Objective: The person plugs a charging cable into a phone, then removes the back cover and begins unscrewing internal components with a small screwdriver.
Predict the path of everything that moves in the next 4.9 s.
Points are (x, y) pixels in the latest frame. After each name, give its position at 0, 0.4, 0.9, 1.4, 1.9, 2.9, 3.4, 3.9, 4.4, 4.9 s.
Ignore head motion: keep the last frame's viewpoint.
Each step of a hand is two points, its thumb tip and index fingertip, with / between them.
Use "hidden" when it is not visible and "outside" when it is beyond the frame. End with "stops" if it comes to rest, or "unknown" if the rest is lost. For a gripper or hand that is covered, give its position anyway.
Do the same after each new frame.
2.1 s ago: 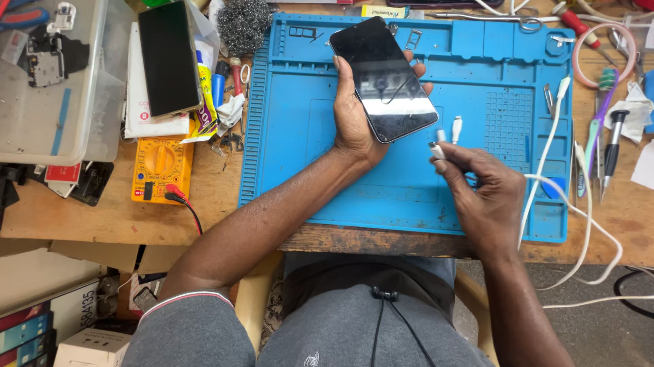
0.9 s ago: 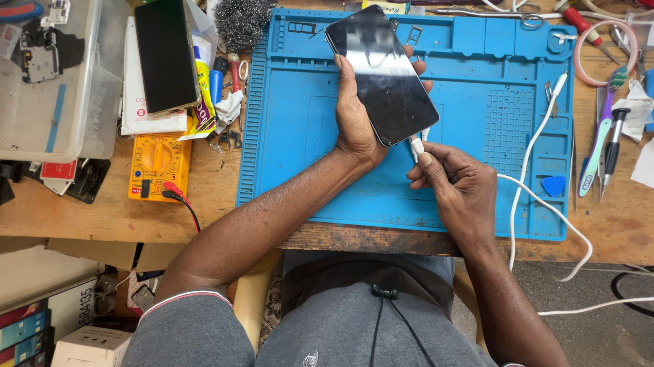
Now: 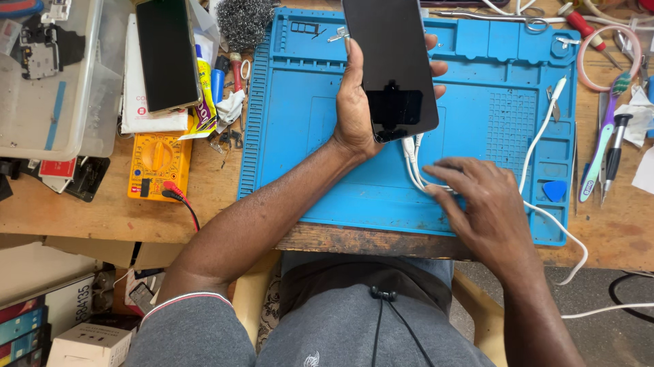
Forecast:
Vivo smartphone: (391, 63) (391, 61) (411, 69) (414, 69) (410, 71) (447, 48) (450, 45) (446, 50) (443, 47) (440, 47)
white multi-head charging cable: (455, 193) (468, 206) (460, 199) stops
left hand: (348, 46)/(417, 32) (348, 42)/(416, 34) (364, 50)/(437, 49) (372, 42)/(442, 45) (365, 46)/(435, 57) (424, 85)/(421, 85) (426, 88)/(425, 76) (431, 94)/(405, 14) (428, 94)/(398, 17) (425, 91)/(398, 17)
right hand: (429, 191)/(427, 170) (429, 221)/(444, 171) (508, 136)/(519, 107) (480, 64)/(475, 50) (466, 76)/(467, 63) (447, 99)/(445, 94) (450, 95)/(447, 88) (458, 86)/(488, 34) (457, 83)/(480, 39) (459, 84)/(477, 45)

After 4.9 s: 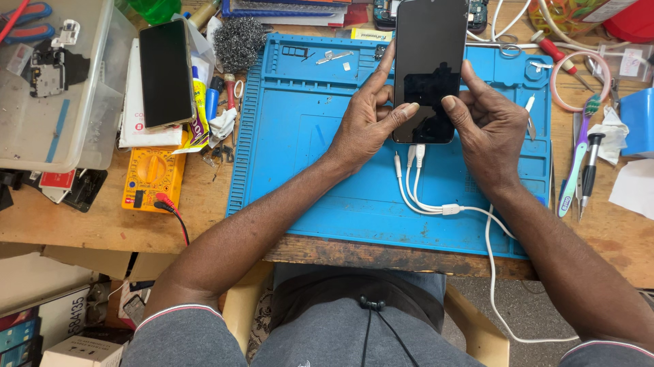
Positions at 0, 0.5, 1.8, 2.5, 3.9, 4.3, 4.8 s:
Vivo smartphone: (428, 70) (431, 70) (427, 67) (406, 82) (416, 90) (414, 93) (406, 132)
iridescent phone back cover: hidden hidden hidden (408, 81) (416, 90) (414, 93) (406, 132)
left hand: (415, 110)/(389, 42) (415, 111)/(390, 42) (415, 106)/(385, 40) (372, 85)/(427, 79) (394, 85)/(396, 95) (392, 84)/(397, 96) (397, 108)/(397, 60)
right hand: (446, 104)/(463, 68) (445, 103)/(467, 66) (441, 107)/(464, 58) (394, 163)/(404, 117) (427, 122)/(424, 120) (427, 126)/(422, 123) (423, 141)/(418, 112)

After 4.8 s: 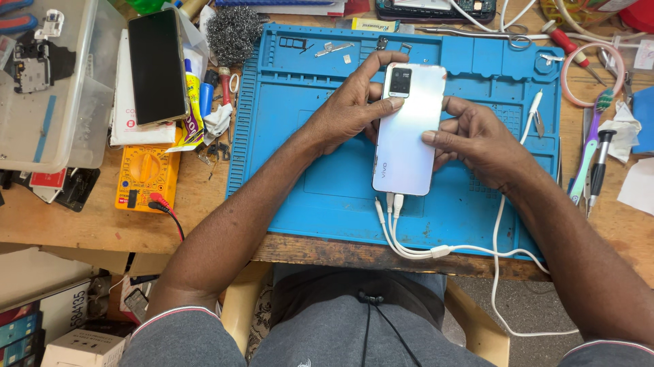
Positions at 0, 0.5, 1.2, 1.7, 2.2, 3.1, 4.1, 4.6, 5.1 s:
Vivo smartphone: (409, 128) (406, 131) (398, 136) (424, 130) (409, 143) (411, 146) (332, 31) (372, 56) (396, 67)
white multi-head charging cable: (439, 251) (439, 251) (439, 251) (439, 251) (439, 251) (439, 251) (451, 216) (516, 185) hidden
left hand: (400, 104)/(400, 53) (387, 126)/(391, 54) (394, 129)/(402, 59) (393, 95)/(393, 44) (391, 120)/(401, 73) (393, 109)/(401, 78) (299, 15)/outside (359, 50)/(364, 40) (383, 63)/(385, 40)
right hand: (427, 137)/(421, 107) (428, 135)/(424, 109) (412, 145)/(422, 110) (428, 131)/(430, 97) (431, 131)/(443, 88) (427, 124)/(444, 91) (405, 168)/(410, 191) (497, 151)/(485, 127) (556, 333)/(542, 300)

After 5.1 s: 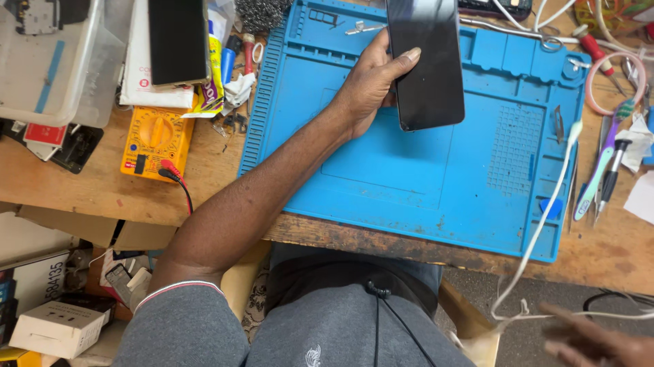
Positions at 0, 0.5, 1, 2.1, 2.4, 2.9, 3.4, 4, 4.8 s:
Vivo smartphone: (426, 59) (458, 85) (403, 90) (422, 104) (426, 112) (429, 109) (430, 109) (424, 105) (407, 91)
iridescent phone back cover: hidden hidden (411, 88) (430, 104) (432, 110) (434, 106) (436, 105) (432, 102) (468, 72)
thin metal pry blade: (559, 123) (559, 123) (559, 123) (585, 108) (519, 68) (493, 53) (494, 54) (473, 73) hidden
left hand: (416, 54)/(417, 30) (445, 87)/(449, 53) (392, 50)/(429, 58) (430, 66)/(448, 52) (439, 73)/(448, 57) (441, 67)/(444, 56) (438, 72)/(441, 59) (417, 52)/(438, 51) (371, 36)/(419, 11)
right hand: (549, 338)/(538, 305) (456, 135)/(463, 108) (411, 211)/(418, 160) (573, 102)/(574, 107) (532, 59)/(542, 62) (503, 46)/(513, 56) (506, 47)/(511, 58) (483, 65)/(486, 69) (501, 78)/(503, 74)

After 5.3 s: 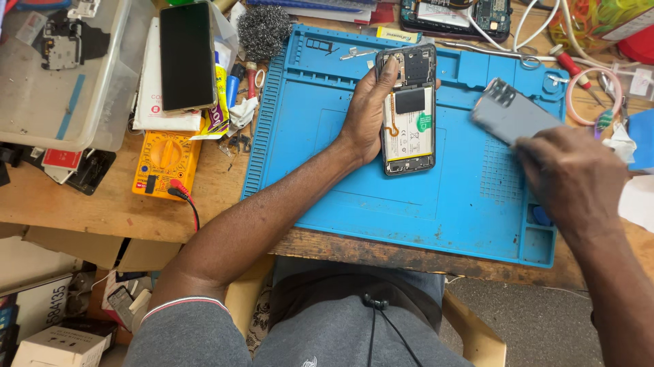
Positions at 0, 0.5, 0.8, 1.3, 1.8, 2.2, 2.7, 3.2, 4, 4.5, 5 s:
Vivo smartphone: (408, 110) (418, 106) (433, 109) (458, 121) (448, 108) (451, 120) (457, 125) (473, 127) (479, 181) (374, 160) (360, 156)
iridescent phone back cover: (519, 120) (546, 140) stops
left hand: (392, 64)/(423, 66) (392, 63)/(426, 60) (393, 61)/(420, 54) (422, 90)/(435, 59) (419, 84)/(419, 75) (426, 104)/(426, 93) (424, 111)/(430, 94) (428, 112)/(432, 100) (400, 185)/(412, 178) (328, 171)/(335, 139) (319, 168)/(323, 128)
right hand: (528, 151)/(531, 148) (453, 131)/(458, 99) (456, 123)/(454, 100) (470, 120)/(446, 116) (471, 125)/(477, 105) (484, 117)/(494, 91) (489, 182)/(493, 156) (539, 189)/(558, 160) outside outside outside

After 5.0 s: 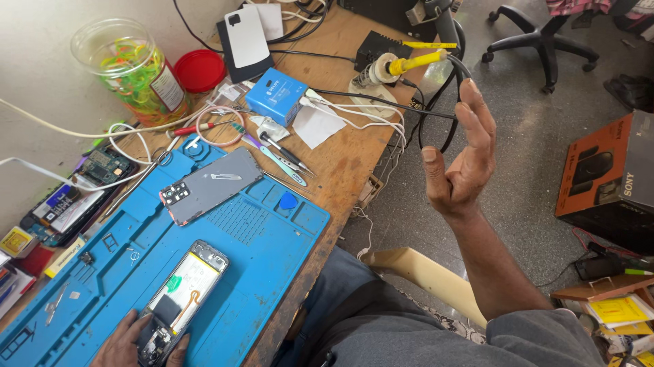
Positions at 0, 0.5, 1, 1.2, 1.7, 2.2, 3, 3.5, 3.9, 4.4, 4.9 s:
Vivo smartphone: (182, 301) (184, 298) (179, 293) (183, 295) (188, 284) (183, 278) (125, 326) stops
small black and silver screwdriver: (285, 154) (285, 154) (285, 154) (285, 154) (285, 154) (285, 154) (285, 154) (275, 151) (227, 187) (94, 286) (50, 305)
left hand: (180, 343)/(145, 319) (184, 333)/(150, 316) (174, 331)/(143, 320) (184, 329)/(148, 312) (189, 320)/(148, 292) (198, 315)/(140, 286) outside (83, 314)/(47, 304) (191, 338)/(136, 291) (139, 294)/(113, 268) (146, 287)/(136, 279)
right hand: (425, 149)/(458, 110) (422, 151)/(453, 112) (590, 117)/(619, 82) (513, 131)/(548, 100) (278, 221)/(261, 191) (242, 263)/(187, 222) (256, 122)/(240, 108) (275, 142)/(266, 128) (219, 163)/(210, 145) (107, 243)/(96, 230) (93, 300)/(36, 275)

